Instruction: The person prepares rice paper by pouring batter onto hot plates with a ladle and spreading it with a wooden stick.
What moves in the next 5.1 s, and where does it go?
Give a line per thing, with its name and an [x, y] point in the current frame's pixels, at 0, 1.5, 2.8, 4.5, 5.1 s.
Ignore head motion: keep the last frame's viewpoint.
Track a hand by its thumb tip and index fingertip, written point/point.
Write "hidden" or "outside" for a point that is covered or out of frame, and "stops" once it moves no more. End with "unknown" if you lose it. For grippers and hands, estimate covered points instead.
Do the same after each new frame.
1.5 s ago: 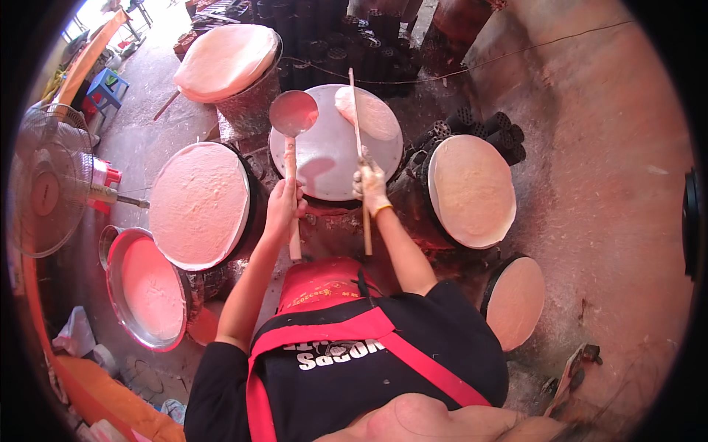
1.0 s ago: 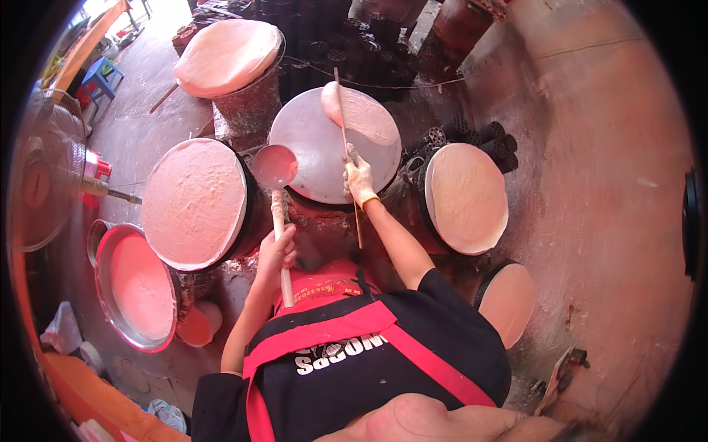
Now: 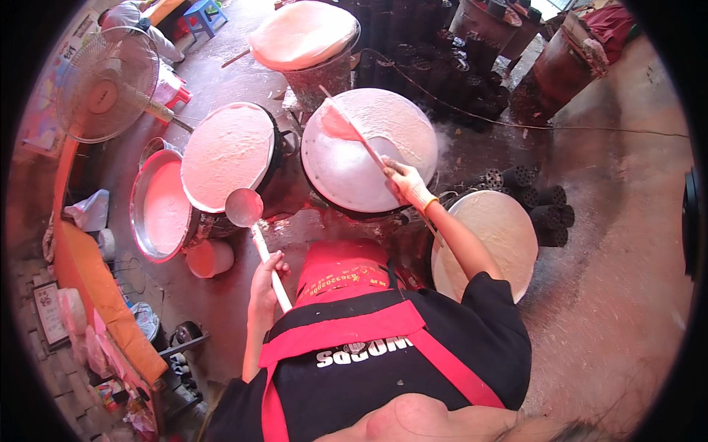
metal ladle with pale handle: [258, 234] [201, 238] [277, 231] [311, 179] [288, 177]
long flat wooden stick: [378, 161] [303, 169] [397, 216] [388, 234] [384, 222]
left hand: [278, 252]/[279, 255] [210, 265]/[213, 262] [289, 263]/[293, 260] [316, 197]/[313, 201] [287, 191]/[285, 197]
right hand: [385, 171]/[382, 162] [300, 171]/[301, 167] [398, 223]/[397, 217] [376, 245]/[386, 235] [376, 228]/[386, 218]

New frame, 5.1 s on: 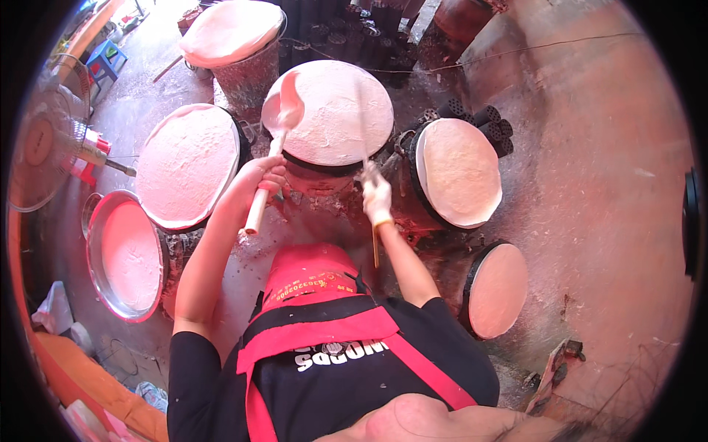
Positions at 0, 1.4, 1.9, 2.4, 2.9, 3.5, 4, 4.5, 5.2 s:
metal ladle with pale handle: [278, 141] [298, 178] [185, 224] [134, 263] [129, 278] [132, 274] [97, 271] [51, 311] [237, 243]
long flat wooden stick: [366, 168] [523, 90] outside [284, 13] [275, 43] [127, 256] [133, 257] [80, 251] [382, 244]
round rice paper sheet: [459, 172] [482, 141] [272, 30] [226, 30] stops
left hand: [279, 156]/[279, 162] [291, 193]/[305, 191] [195, 232]/[199, 231] [138, 269]/[142, 261] [129, 290]/[133, 278] [139, 277]/[139, 276] [94, 271]/[99, 267] [49, 310]/[59, 310] [223, 249]/[229, 257]
right hand: [362, 175]/[365, 165] [496, 133]/[489, 123] outside [277, 16]/[277, 23] [266, 49]/[266, 52] [145, 259]/[133, 249] [157, 260]/[137, 249] [119, 248]/[94, 245] [390, 286]/[397, 268]

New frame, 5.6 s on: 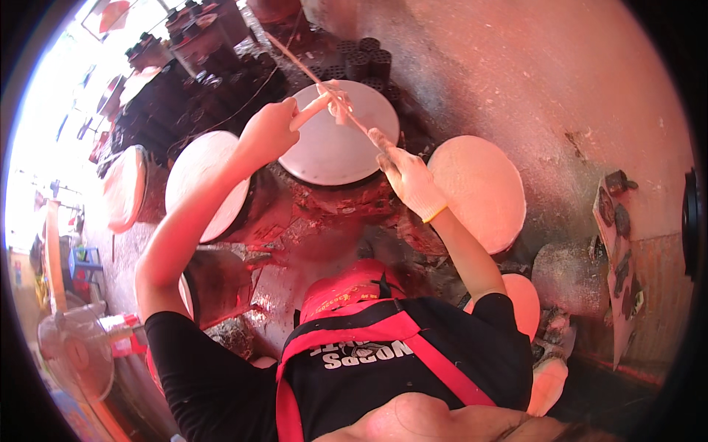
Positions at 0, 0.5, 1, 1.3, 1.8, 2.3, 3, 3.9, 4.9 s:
metal ladle with pale handle: [316, 106] [353, 121] [316, 60] [295, 151] [272, 201] [269, 212] [275, 231] [271, 221] [236, 278]
long flat wooden stick: [354, 119] [399, 172] [386, 168] [357, 145] [353, 146] [375, 131] [351, 133] [366, 190] [331, 193]
left hand: [292, 130]/[291, 118] [358, 132]/[350, 130] [316, 80]/[328, 86] [299, 165]/[302, 174] [288, 226]/[285, 235] [293, 230]/[292, 233] [302, 245]/[301, 248] [286, 246]/[288, 244] [254, 298]/[256, 292]
right hand: [384, 162]/[379, 135] [399, 194]/[405, 176] [384, 171]/[390, 162] [357, 143]/[358, 138] [351, 147]/[355, 138] [376, 138]/[374, 133] [366, 138]/[359, 137] [388, 216]/[384, 203] [329, 193]/[330, 189]

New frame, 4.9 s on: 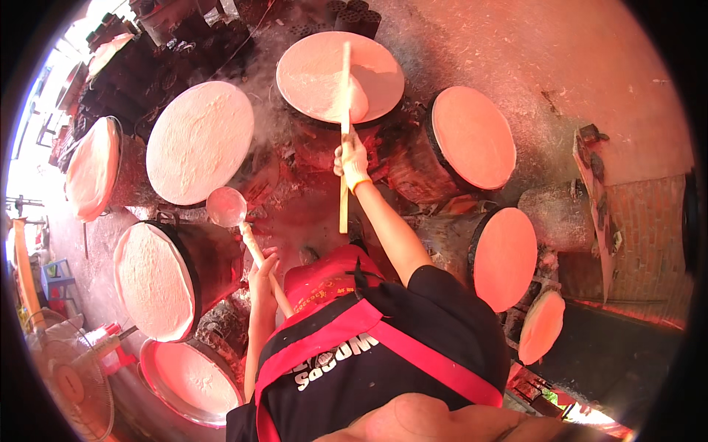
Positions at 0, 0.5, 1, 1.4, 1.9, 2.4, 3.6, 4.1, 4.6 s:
metal ladle with pale handle: [248, 236] [285, 196] [329, 161] [335, 155] [350, 157] [337, 115] [253, 325] [233, 408] [179, 380]
long flat wooden stick: [345, 135] [377, 126] [401, 102] [392, 115] [403, 95] [395, 129] [239, 219] [173, 344] [40, 142]
round rice paper sheet: [154, 281] [154, 281] [154, 281] [154, 281] [154, 281] [154, 281] [154, 281] [149, 290] [59, 199]
left hand: [273, 255]/[272, 249] [310, 222]/[309, 215] [350, 183]/[350, 185] [341, 172]/[347, 174] [355, 168]/[359, 170] [351, 120]/[350, 124] [261, 325]/[266, 322] [239, 406]/[242, 403] [187, 384]/[187, 376]
right hand: [344, 134]/[343, 131] [377, 131]/[373, 130] [400, 106]/[394, 101] [392, 116]/[388, 111] [401, 101]/[397, 95] [401, 133]/[396, 127] [257, 227]/[260, 224] [178, 331]/[174, 316] [30, 164]/[35, 156]

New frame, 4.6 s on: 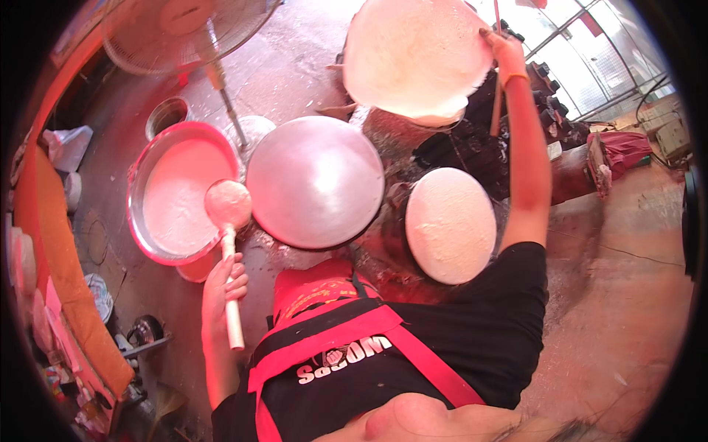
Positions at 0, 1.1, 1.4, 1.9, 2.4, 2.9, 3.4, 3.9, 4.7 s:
metal ladle with pale handle: [228, 243] [339, 176] [335, 148] [245, 188] [221, 256] [221, 263] [237, 292] [247, 324] [214, 275]
long flat wooden stick: [499, 55] [409, 183] [374, 230] [348, 243] [346, 233] [366, 223] [365, 211] [358, 185] [336, 266]
round rice paper sheet: [417, 55] [415, 85] stops
left hand: [228, 258]/[238, 256] [339, 194]/[331, 195] [316, 173]/[314, 164] [245, 199]/[249, 206] [231, 275]/[230, 277] [240, 279]/[239, 284] [255, 298]/[257, 297] [268, 327]/[267, 326] [231, 297]/[231, 290]
right hand: [482, 33]/[483, 39] [415, 194]/[403, 194] [369, 260]/[379, 243] [340, 249]/[351, 240] [340, 236]/[349, 226] [359, 224]/[360, 212] [367, 209]/[360, 200] [360, 190]/[351, 185] [348, 291]/[348, 275]

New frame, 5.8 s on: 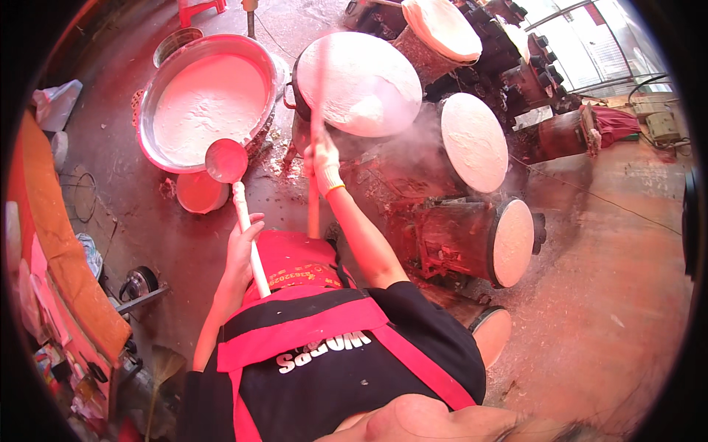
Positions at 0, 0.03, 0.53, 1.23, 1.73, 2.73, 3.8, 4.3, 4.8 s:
metal ladle with pale handle: [239, 197] [243, 197] [291, 180] [329, 168] [321, 159] [334, 120] [383, 192] [477, 288] [499, 307]
long flat wooden stick: [316, 133] [314, 140] [359, 148] [396, 120] [377, 132] [368, 158] [439, 242] [491, 314] [487, 402]
round rice paper sheet: [492, 335] [492, 335] [492, 335] [492, 335] [492, 335] [492, 335] [492, 335] [496, 352] [507, 378]
left hand: [262, 224]/[259, 215] [265, 224]/[263, 214] [313, 208]/[310, 200] [348, 186]/[346, 188] [325, 175]/[330, 180] [348, 132]/[345, 135] [373, 198]/[373, 203] [474, 284]/[471, 291] [496, 306]/[493, 308]
right hand: [328, 135]/[321, 138] [327, 141]/[320, 144] [375, 157]/[367, 156] [394, 123]/[391, 117] [383, 136]/[381, 129] [373, 169]/[371, 159] [424, 259]/[427, 256] [481, 317]/[481, 322] [492, 397]/[491, 394]

